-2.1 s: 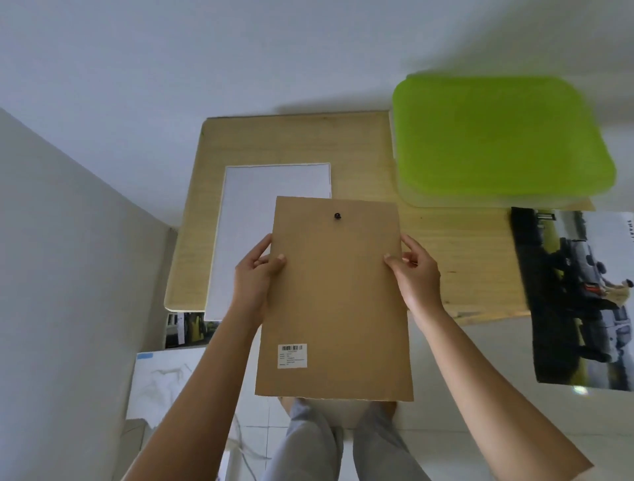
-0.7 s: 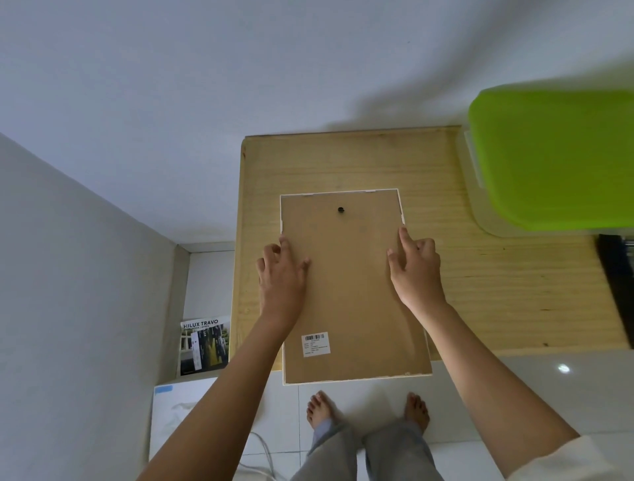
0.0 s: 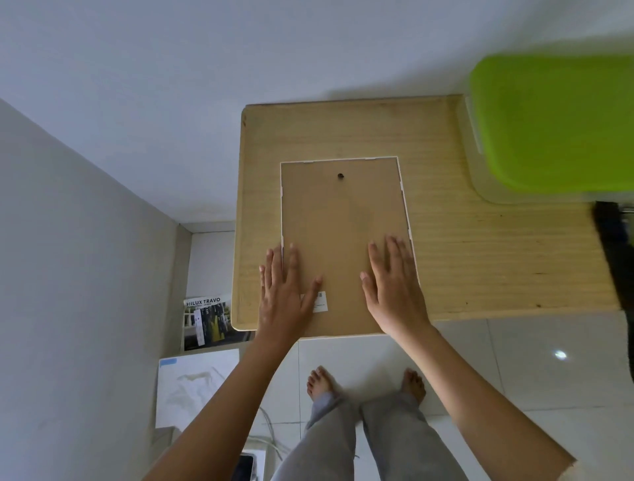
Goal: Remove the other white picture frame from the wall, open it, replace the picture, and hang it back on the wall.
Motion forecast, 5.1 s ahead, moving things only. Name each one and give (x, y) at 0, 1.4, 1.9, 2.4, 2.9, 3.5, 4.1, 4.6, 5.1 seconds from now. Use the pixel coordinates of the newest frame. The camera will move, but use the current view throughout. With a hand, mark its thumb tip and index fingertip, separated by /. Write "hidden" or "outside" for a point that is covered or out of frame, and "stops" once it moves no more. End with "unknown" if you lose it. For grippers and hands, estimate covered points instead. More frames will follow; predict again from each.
brown cardboard frame backing: (348, 244) (349, 243) (345, 241) (346, 237) (347, 213) hidden hidden hidden hidden
white A4 document frame: (348, 244) (349, 246) (345, 244) (347, 239) (349, 219) (352, 139) (382, 132) hidden hidden
left hand: (319, 275)/(290, 243) (310, 285)/(283, 247) (303, 293)/(280, 259) (303, 291)/(278, 258) (338, 228)/(315, 187) (297, 119)/(220, 23) (213, 76)/(175, 14) unknown
right hand: (365, 271)/(374, 248) (339, 296)/(351, 254) (386, 278)/(413, 247) (387, 275)/(409, 240) (416, 233)/(423, 203) (351, 243)/(342, 184) (480, 104)/(470, 63) unknown

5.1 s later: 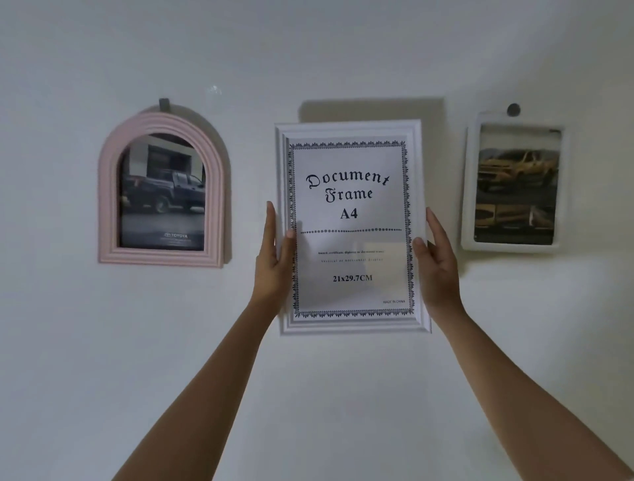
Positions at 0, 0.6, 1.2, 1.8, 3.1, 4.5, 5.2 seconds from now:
white A4 document frame: (352, 230) (344, 219) (344, 252) (346, 270) (338, 268) stops
left hand: (292, 230)/(270, 201) (292, 214)/(273, 187) (295, 251)/(278, 223) (299, 269)/(279, 242) (290, 273)/(271, 244) (288, 285)/(272, 255) (282, 287)/(268, 258)
right hand: (414, 241)/(424, 211) (401, 229)/(411, 201) (398, 265)/(411, 237) (401, 283)/(415, 255) (396, 282)/(405, 254) (399, 292)/(407, 266) (401, 296)/(405, 270)

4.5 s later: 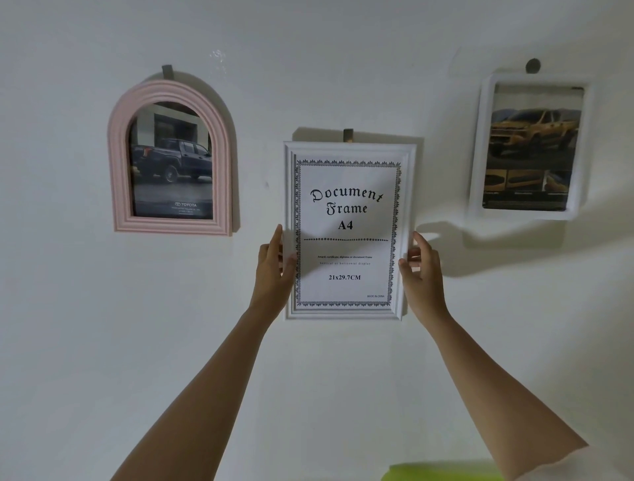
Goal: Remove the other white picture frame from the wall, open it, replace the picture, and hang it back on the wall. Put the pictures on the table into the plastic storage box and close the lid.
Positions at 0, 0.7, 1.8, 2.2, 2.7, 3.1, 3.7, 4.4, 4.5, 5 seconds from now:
white A4 document frame: (347, 236) (348, 235) (341, 301) stops
green plastic box lid: (441, 473) (441, 473) outside outside outside outside outside outside outside outside
left hand: (295, 253)/(279, 224) (289, 255)/(275, 227) outside outside outside outside outside outside outside outside
right hand: (404, 260)/(413, 235) (406, 264)/(411, 239) outside outside outside outside outside outside outside outside

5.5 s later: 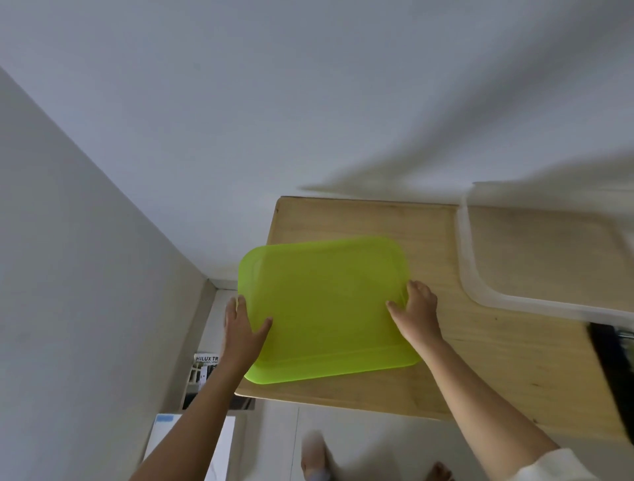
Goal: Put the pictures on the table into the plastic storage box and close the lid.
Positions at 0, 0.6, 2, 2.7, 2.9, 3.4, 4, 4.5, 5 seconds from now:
printed pickup truck picture: (617, 406) (617, 406) outside (575, 277) (552, 257) (524, 263) (530, 261) (540, 260) (540, 260)
left hand: (269, 316)/(239, 295) outside outside (573, 253)/(585, 235) (537, 232)/(546, 214) (503, 236)/(493, 222) (527, 224)/(505, 205) (353, 271)/(316, 255) (283, 313)/(255, 291)
right hand: (389, 298)/(410, 279) outside outside outside outside (631, 244)/(633, 220) (594, 229)/(601, 209) (408, 258)/(411, 225) (377, 297)/(396, 269)

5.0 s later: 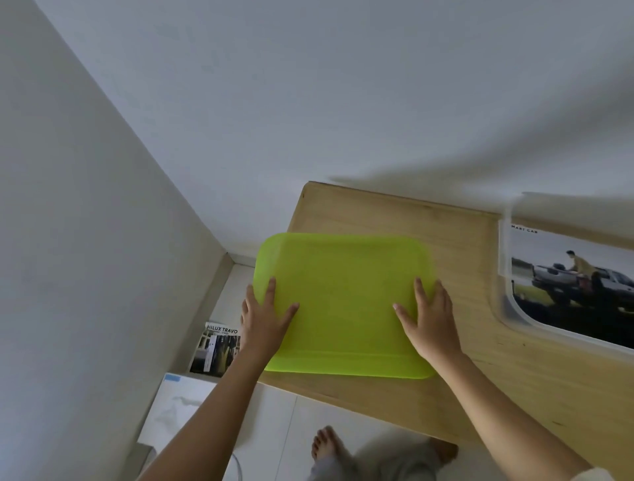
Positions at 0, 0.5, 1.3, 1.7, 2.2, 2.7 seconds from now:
green plastic box lid: (345, 303) (358, 281) (619, 282) stops
left hand: (296, 302)/(270, 276) (305, 282)/(272, 252) (568, 266)/(527, 230) (572, 270)/(521, 227) stops
right hand: (397, 302)/(421, 274) (414, 274)/(440, 247) outside outside outside outside

